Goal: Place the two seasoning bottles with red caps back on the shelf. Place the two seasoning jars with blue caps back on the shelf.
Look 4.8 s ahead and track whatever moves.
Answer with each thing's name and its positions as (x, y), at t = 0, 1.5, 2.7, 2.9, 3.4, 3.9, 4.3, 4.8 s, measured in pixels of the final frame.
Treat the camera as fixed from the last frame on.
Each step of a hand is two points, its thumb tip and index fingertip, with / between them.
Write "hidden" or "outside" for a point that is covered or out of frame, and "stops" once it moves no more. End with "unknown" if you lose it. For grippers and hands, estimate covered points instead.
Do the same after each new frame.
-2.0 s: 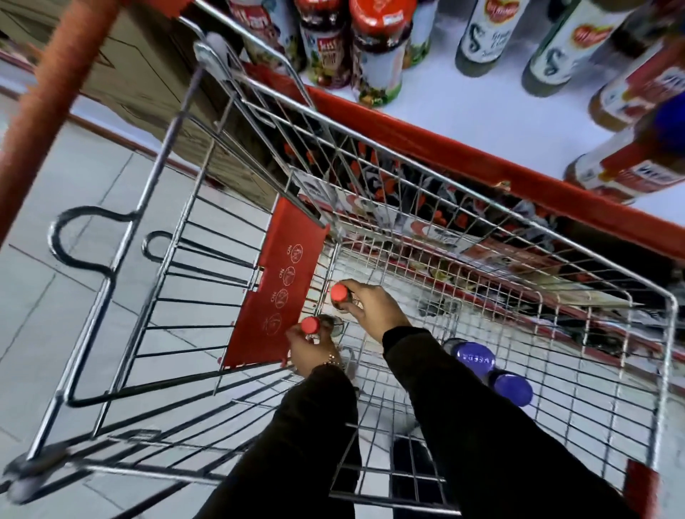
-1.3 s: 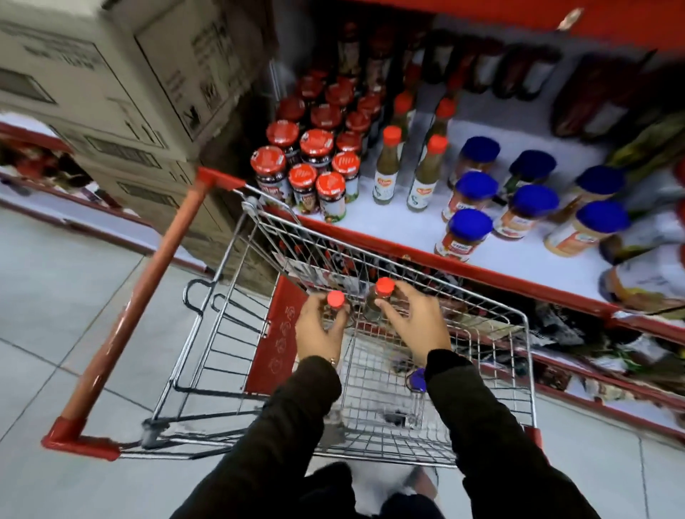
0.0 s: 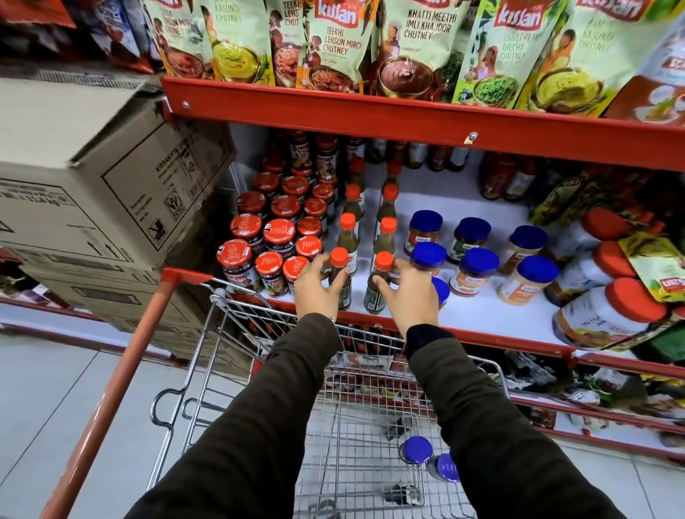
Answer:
dark seasoning jar with blue cap: (414, 450) (417, 452) (462, 383) (483, 338) (485, 304) stops
orange-labelled jar with blue cap: (445, 468) (446, 468) (523, 402) (540, 355) (536, 316) (529, 309) (532, 306) (536, 313)
left hand: (347, 269)/(338, 259) (420, 468)/(407, 438) (472, 406)/(451, 373) (494, 360)/(467, 325) (497, 318)/(472, 291) (499, 317)/(468, 291) (470, 323)/(461, 298) (345, 278)/(319, 252)
right hand: (378, 277)/(389, 271) (460, 486)/(443, 454) (520, 425)/(535, 394) (542, 373)/(560, 349) (534, 324)/(553, 310) (537, 325)/(549, 309) (523, 313)/(551, 290) (386, 286)/(401, 260)

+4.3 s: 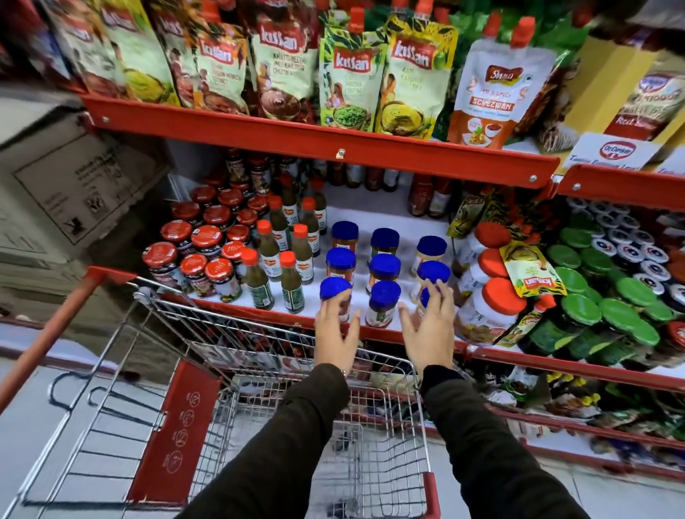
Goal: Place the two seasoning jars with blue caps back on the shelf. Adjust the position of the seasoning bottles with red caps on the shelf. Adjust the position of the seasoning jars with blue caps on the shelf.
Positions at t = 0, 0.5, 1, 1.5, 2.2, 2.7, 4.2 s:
left hand: (356, 313)/(351, 292) (248, 273)/(229, 250) (256, 275)/(252, 263) (252, 277)/(252, 263) (257, 275)/(247, 267) (258, 277)/(243, 262) (372, 301)/(377, 298)
right hand: (403, 305)/(430, 286) (283, 280)/(301, 259) (281, 278)/(285, 266) (280, 277)/(291, 264) (282, 282)/(289, 272) (280, 286)/(292, 267) (411, 288)/(387, 289)

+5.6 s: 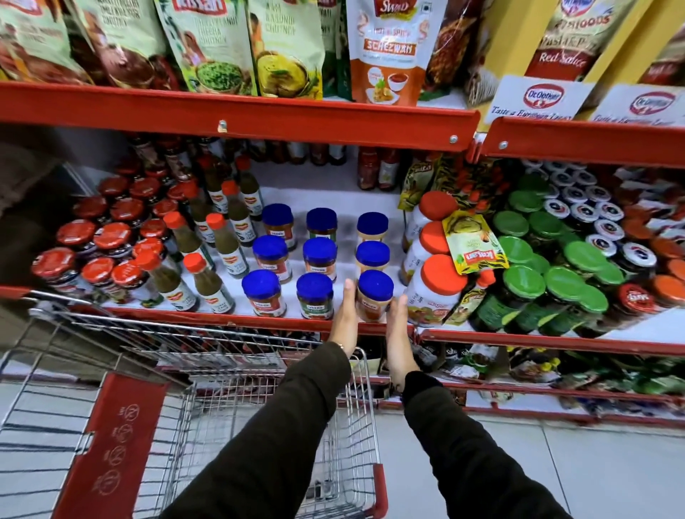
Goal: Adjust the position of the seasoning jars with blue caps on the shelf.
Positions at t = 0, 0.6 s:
left hand: (353, 277)/(379, 276) (362, 294)/(358, 288)

